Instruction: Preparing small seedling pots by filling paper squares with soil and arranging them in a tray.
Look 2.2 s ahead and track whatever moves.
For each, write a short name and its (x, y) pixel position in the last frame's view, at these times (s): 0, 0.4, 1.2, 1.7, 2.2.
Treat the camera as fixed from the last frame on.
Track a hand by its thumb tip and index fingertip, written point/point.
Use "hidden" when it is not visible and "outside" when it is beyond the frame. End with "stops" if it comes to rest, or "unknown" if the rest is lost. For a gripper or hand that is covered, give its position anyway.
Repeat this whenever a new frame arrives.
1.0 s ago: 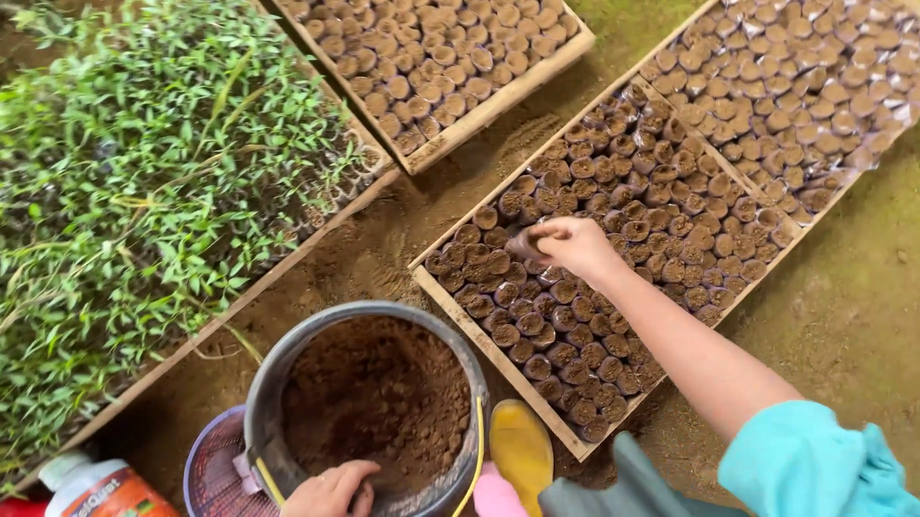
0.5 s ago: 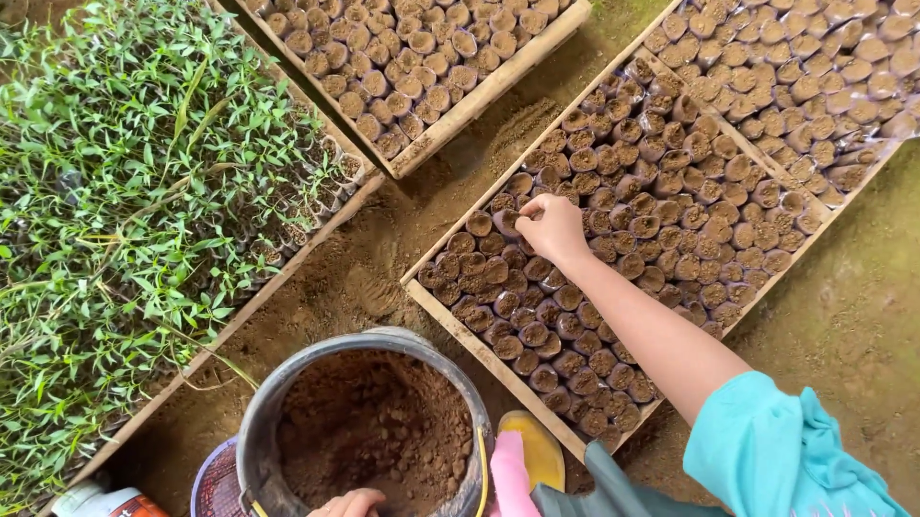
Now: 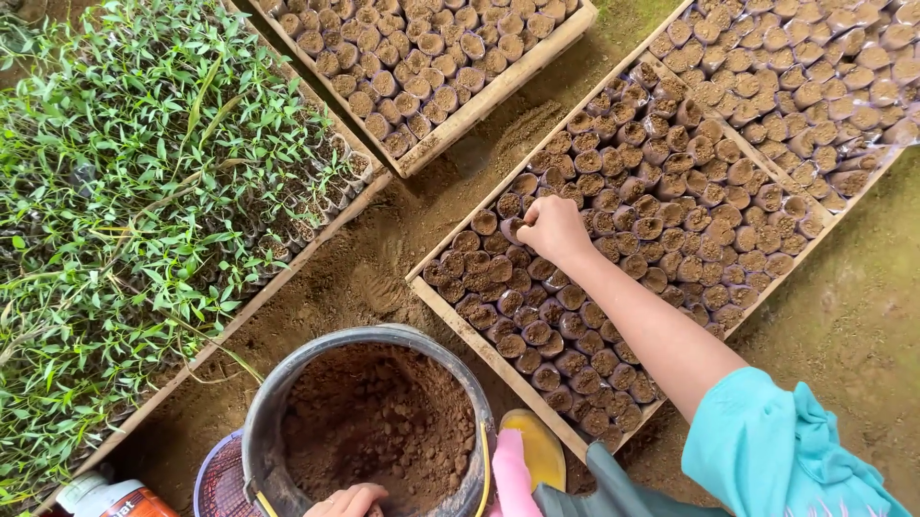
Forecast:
left hand: (381, 496)/(387, 497) (381, 496)/(388, 498) (372, 484)/(379, 460) outside outside
right hand: (524, 233)/(526, 239) (525, 220)/(520, 210) (473, 282)/(483, 233) (392, 491)/(368, 448) outside

